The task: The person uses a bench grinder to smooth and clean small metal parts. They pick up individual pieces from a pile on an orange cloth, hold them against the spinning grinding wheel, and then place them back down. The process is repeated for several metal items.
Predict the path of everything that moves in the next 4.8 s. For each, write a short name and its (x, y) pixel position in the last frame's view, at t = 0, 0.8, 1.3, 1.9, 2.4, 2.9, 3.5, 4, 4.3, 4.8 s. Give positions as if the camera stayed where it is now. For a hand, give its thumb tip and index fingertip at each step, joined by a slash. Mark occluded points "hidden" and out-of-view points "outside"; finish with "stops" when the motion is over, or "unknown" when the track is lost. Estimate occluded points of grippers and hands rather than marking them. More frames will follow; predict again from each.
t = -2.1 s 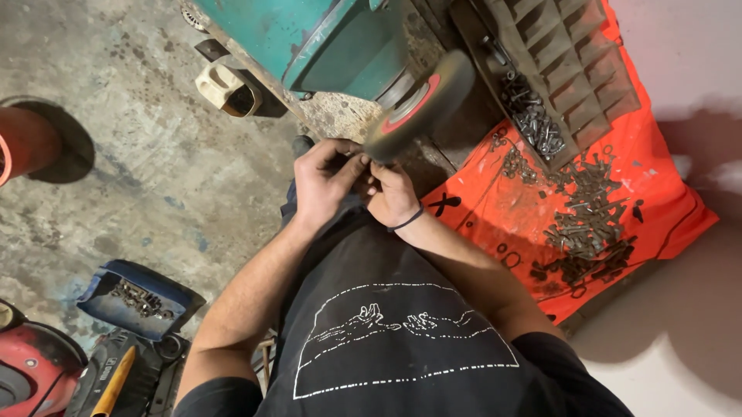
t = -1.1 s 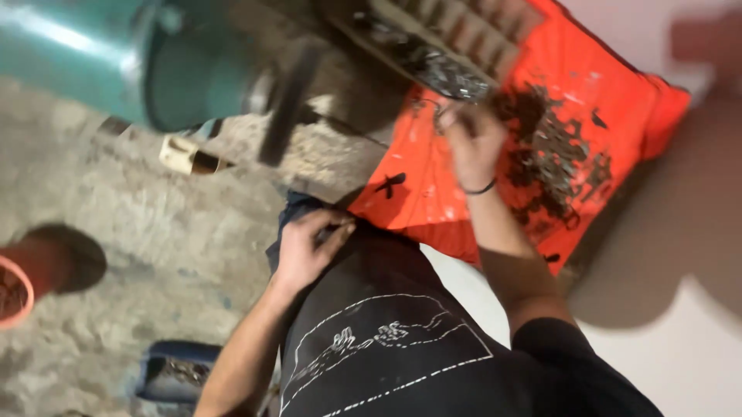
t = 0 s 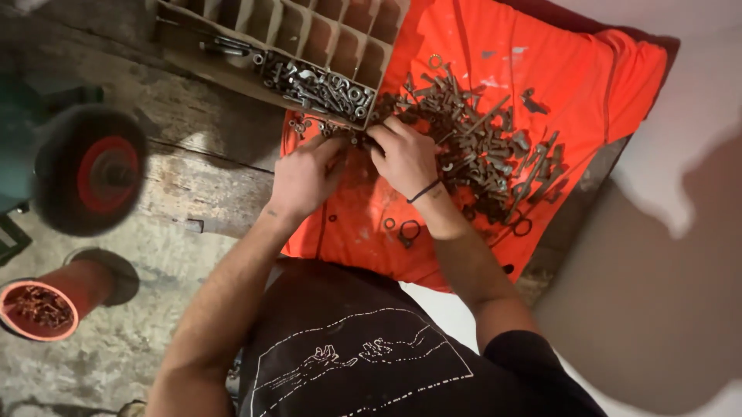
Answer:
small split lock washer: hidden (346, 204) (328, 214) (331, 216) (285, 277) hidden hidden hidden hidden hidden
left hand: (343, 161)/(344, 140) (329, 215)/(327, 206) (321, 219)/(327, 212) (320, 241)/(323, 219) (289, 282)/(306, 270) (264, 243)/(277, 245) (304, 267)/(313, 263) (257, 325)/(270, 323) (287, 225)/(291, 222) (249, 229)/(248, 226)
right hand: (369, 144)/(370, 134) (356, 209)/(356, 194) (337, 215)/(336, 200) (326, 221)/(341, 205) (282, 292)/(269, 277) (273, 303)/(259, 286) (266, 292)/(257, 279) (276, 286)/(272, 271) (266, 286)/(259, 271) (276, 231)/(282, 215)

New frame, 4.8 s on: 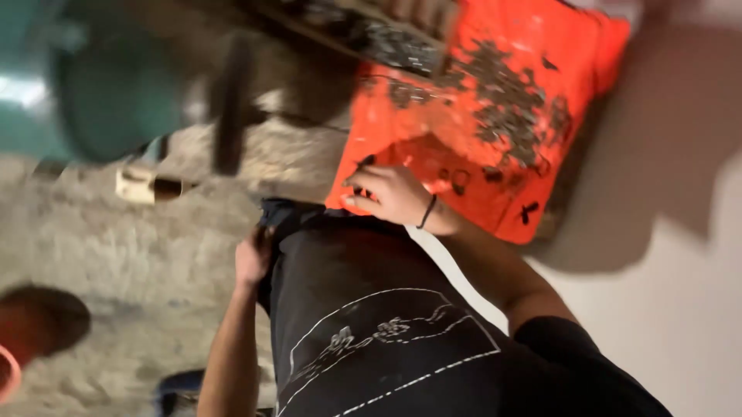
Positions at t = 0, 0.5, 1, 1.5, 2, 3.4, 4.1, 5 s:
small metal ring washer: hidden hidden hidden hidden hidden (305, 213) (258, 198) (260, 200)
left hand: (272, 230)/(267, 230) (318, 246)/(305, 253) (331, 252)/(327, 245) (326, 255)/(318, 245) (329, 261)/(325, 248) (301, 225)/(297, 217) (259, 211)/(259, 212) (255, 210)/(258, 211)
right hand: (349, 201)/(351, 187) (386, 129)/(389, 119) (362, 154)/(370, 106) (367, 152)/(366, 125) (361, 120)/(368, 119) (311, 214)/(313, 212) (266, 198)/(263, 199) (268, 204)/(269, 199)

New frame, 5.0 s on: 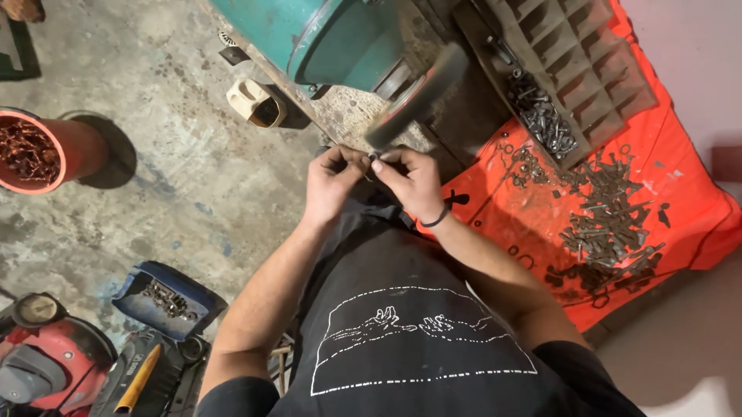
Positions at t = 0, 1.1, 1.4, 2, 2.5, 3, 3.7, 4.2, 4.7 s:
left hand: (363, 162)/(364, 164) (370, 150)/(370, 148) (367, 151)/(371, 150) (368, 163)/(369, 157) (370, 153)/(372, 150) (366, 160)/(366, 159) (374, 163)/(373, 149) (372, 157)/(375, 145) (375, 148)/(384, 149)
right hand: (378, 164)/(379, 160) (386, 152)/(385, 151) (385, 153)/(381, 151) (384, 155)/(383, 159) (387, 146)/(385, 147) (380, 163)/(379, 163) (388, 152)/(386, 156) (390, 147)/(389, 149) (394, 147)/(392, 148)

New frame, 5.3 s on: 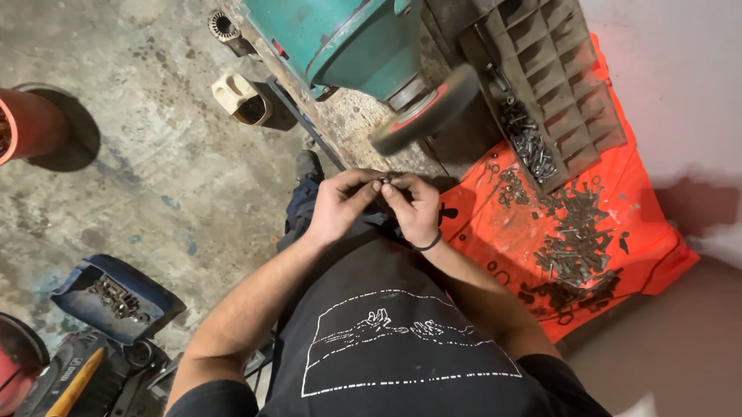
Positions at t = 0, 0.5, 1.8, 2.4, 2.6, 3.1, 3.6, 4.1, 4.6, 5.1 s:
small metal ring washer: (384, 181) (378, 180) (381, 165) (369, 172) (368, 167) (374, 162) (381, 169) (368, 175) (373, 167) (381, 163)
left hand: (376, 186)/(381, 177) (368, 188)/(375, 175) (377, 174)/(380, 165) (364, 177)/(360, 180) (358, 169)/(357, 164) (370, 172)/(371, 159) (376, 179)/(377, 169) (360, 183)/(355, 176) (371, 184)/(370, 161) (378, 172)/(384, 161)
right hand: (386, 187)/(391, 187) (387, 183)/(380, 188) (392, 162)/(392, 164) (375, 174)/(371, 169) (376, 172)/(374, 170) (384, 161)/(382, 162) (389, 173)/(387, 172) (374, 179)/(375, 173) (383, 163)/(381, 165) (392, 163)/(389, 164)

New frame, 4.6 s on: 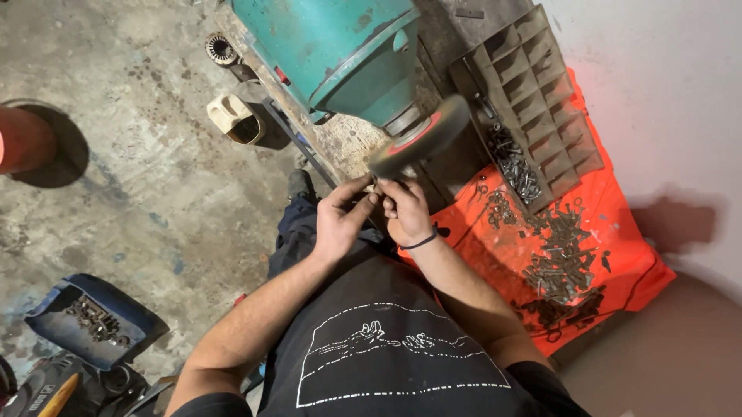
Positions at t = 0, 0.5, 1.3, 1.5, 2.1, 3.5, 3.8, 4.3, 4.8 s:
left hand: (373, 200)/(372, 179) (380, 189)/(385, 178) (369, 193)/(370, 184) (370, 187)/(370, 181) (372, 186)/(373, 183) (340, 229)/(333, 242) (316, 238)/(315, 239) (359, 257)/(356, 257) (421, 278)/(406, 281)
right hand: (384, 181)/(382, 182) (392, 181)/(389, 181) (383, 184)/(377, 190) (386, 183)/(380, 186) (387, 186)/(382, 191) (377, 207)/(375, 213) (345, 206)/(353, 201) (446, 231)/(445, 232) (492, 266)/(487, 262)

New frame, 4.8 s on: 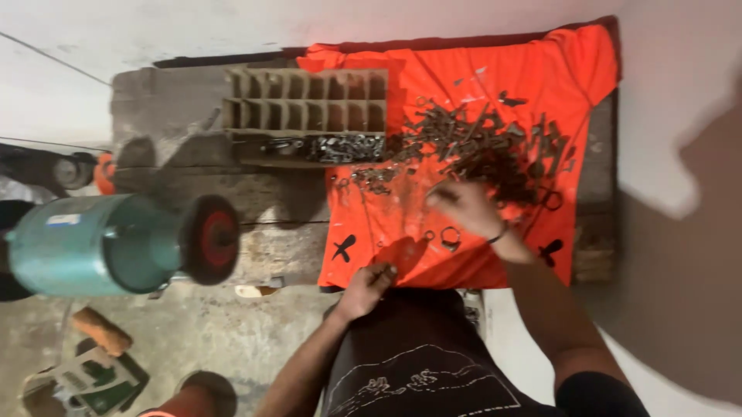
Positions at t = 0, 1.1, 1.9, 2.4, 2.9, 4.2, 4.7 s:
thin shiny lock washer: hidden (411, 205) (293, 352) (243, 381) hidden hidden hidden
small dark metal washer: hidden hidden hidden hidden hidden (353, 200) (352, 255)
left hand: (394, 271)/(391, 283) (397, 257)/(398, 251) (297, 362)/(286, 346) (239, 393)/(228, 392) (272, 362)/(276, 360) (351, 210)/(345, 207) (347, 258)/(349, 255)
right hand: (432, 200)/(430, 198) (412, 208)/(420, 200) (313, 330)/(312, 322) (256, 385)/(252, 372) (293, 294)/(293, 289) (442, 182)/(441, 180) (358, 255)/(358, 247)

